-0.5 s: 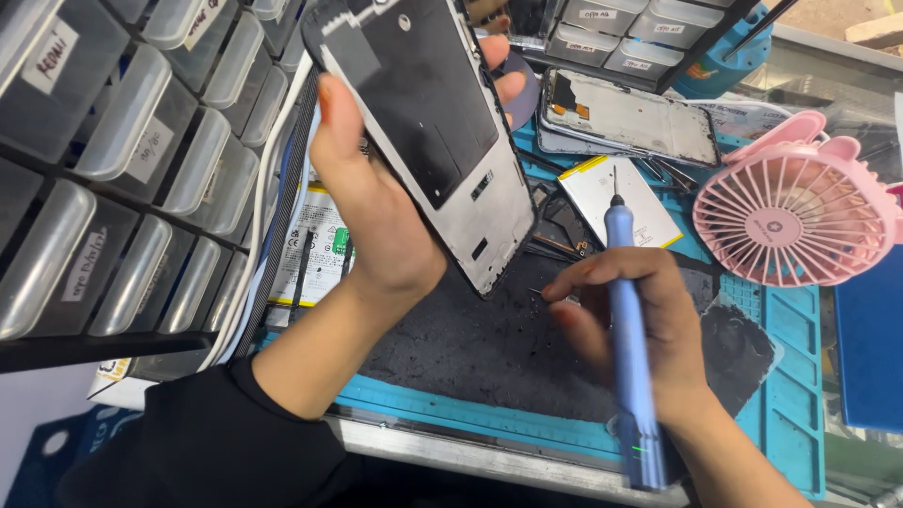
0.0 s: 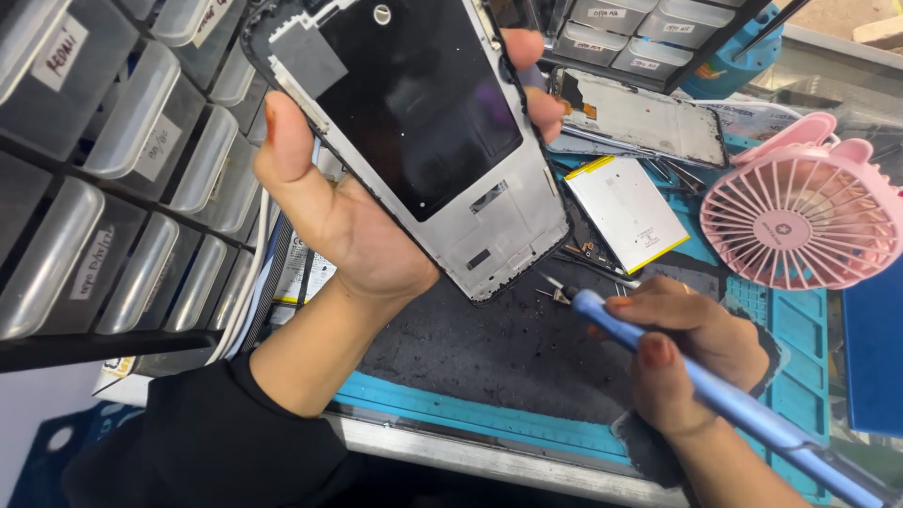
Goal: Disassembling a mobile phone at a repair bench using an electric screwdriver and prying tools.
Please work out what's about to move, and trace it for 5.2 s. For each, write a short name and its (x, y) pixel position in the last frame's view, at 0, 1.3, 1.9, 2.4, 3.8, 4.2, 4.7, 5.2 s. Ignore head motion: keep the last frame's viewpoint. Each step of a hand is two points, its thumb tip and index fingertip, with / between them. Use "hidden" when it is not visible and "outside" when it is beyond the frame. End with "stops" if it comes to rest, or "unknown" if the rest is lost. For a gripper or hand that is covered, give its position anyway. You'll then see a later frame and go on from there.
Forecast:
black and silver phone mid-frame: (420, 124) (429, 133) (428, 133) (429, 134) (525, 227) (545, 259) (553, 275) (544, 300)
blue electric screwdriver: (734, 402) (702, 397) (700, 397) (699, 394) (712, 262) (713, 261) (717, 249) (742, 238)
left hand: (269, 104)/(480, 26) (288, 114)/(488, 27) (293, 110)/(494, 35) (291, 110)/(498, 38) (505, 119)/(576, 185) (509, 146)/(523, 151) (539, 168)/(539, 170) (563, 241)/(599, 228)
right hand: (653, 338)/(620, 311) (653, 326)/(624, 312) (650, 330)/(624, 315) (649, 326)/(626, 312) (763, 217)/(737, 188) (769, 204)/(746, 209) (777, 207)/(767, 216) (820, 202)/(802, 210)

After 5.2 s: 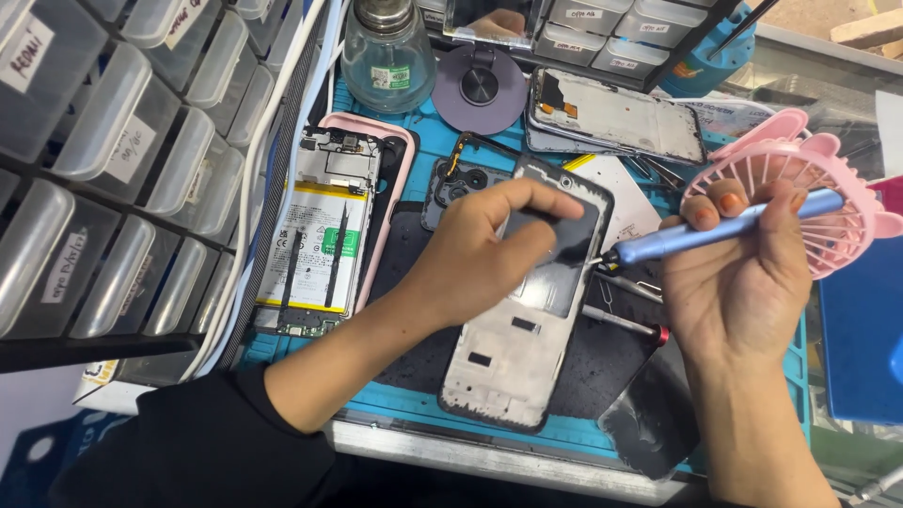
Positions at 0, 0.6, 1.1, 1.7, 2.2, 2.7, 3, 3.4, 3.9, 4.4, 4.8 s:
black and silver phone mid-frame: (528, 294) (551, 271) (574, 254) (535, 231) (571, 201) (539, 178) (540, 181) (534, 183) (522, 189) (518, 195) (511, 199)
blue electric screwdriver: (720, 229) (752, 329) (755, 336) (813, 241) (815, 238) (771, 260) (749, 275) (738, 277) (723, 287) (736, 219) (764, 215)
left hand: (545, 235)/(580, 221) (579, 251)/(591, 237) (564, 269)/(569, 260) (532, 214)/(546, 211) (567, 221)/(584, 206) (534, 182)/(479, 34) (536, 191)/(520, 91) (534, 183)/(513, 91) (525, 180)/(524, 186) (526, 180)/(499, 212) (518, 187)/(505, 197)
right hand: (792, 192)/(775, 200) (604, 288)/(634, 268) (621, 290)/(668, 290) (753, 221)/(740, 250) (815, 212)/(750, 225) (821, 242)/(759, 218) (802, 228)/(721, 267) (804, 230)/(736, 247) (749, 211)/(704, 175) (762, 210)/(740, 197) (836, 218)/(764, 174)

